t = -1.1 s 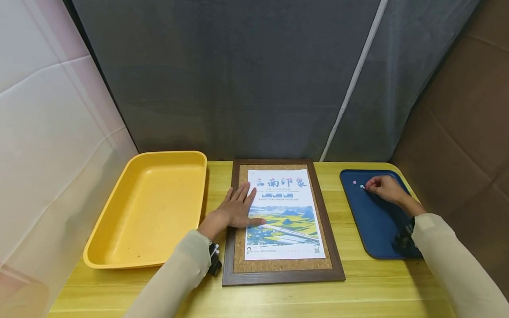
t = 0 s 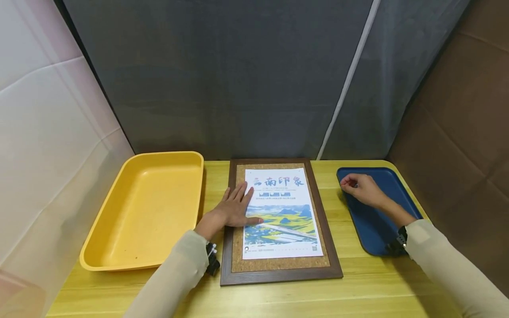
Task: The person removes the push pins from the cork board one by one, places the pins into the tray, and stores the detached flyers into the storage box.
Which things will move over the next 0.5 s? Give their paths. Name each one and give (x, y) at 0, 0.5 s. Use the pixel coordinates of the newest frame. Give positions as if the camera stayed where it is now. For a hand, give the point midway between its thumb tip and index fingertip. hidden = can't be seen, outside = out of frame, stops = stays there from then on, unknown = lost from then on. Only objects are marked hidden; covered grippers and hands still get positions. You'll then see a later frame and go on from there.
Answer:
right hand: (329, 186) (314, 192)

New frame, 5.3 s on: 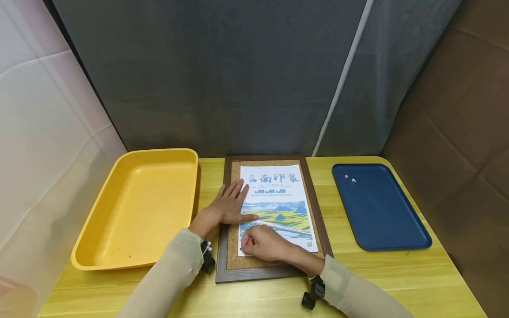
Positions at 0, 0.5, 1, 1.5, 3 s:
black push pin: (243, 246) (243, 246) (253, 238) (269, 226) (330, 192)
right hand: (234, 248) (236, 245) (246, 237) (262, 225) (320, 193)

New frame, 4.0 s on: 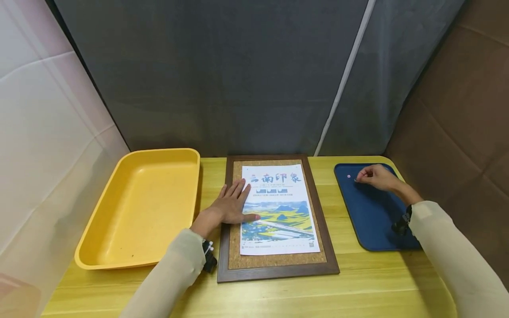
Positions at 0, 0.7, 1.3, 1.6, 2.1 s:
right hand: (345, 181) (350, 184) (350, 184) (349, 179) (331, 177)

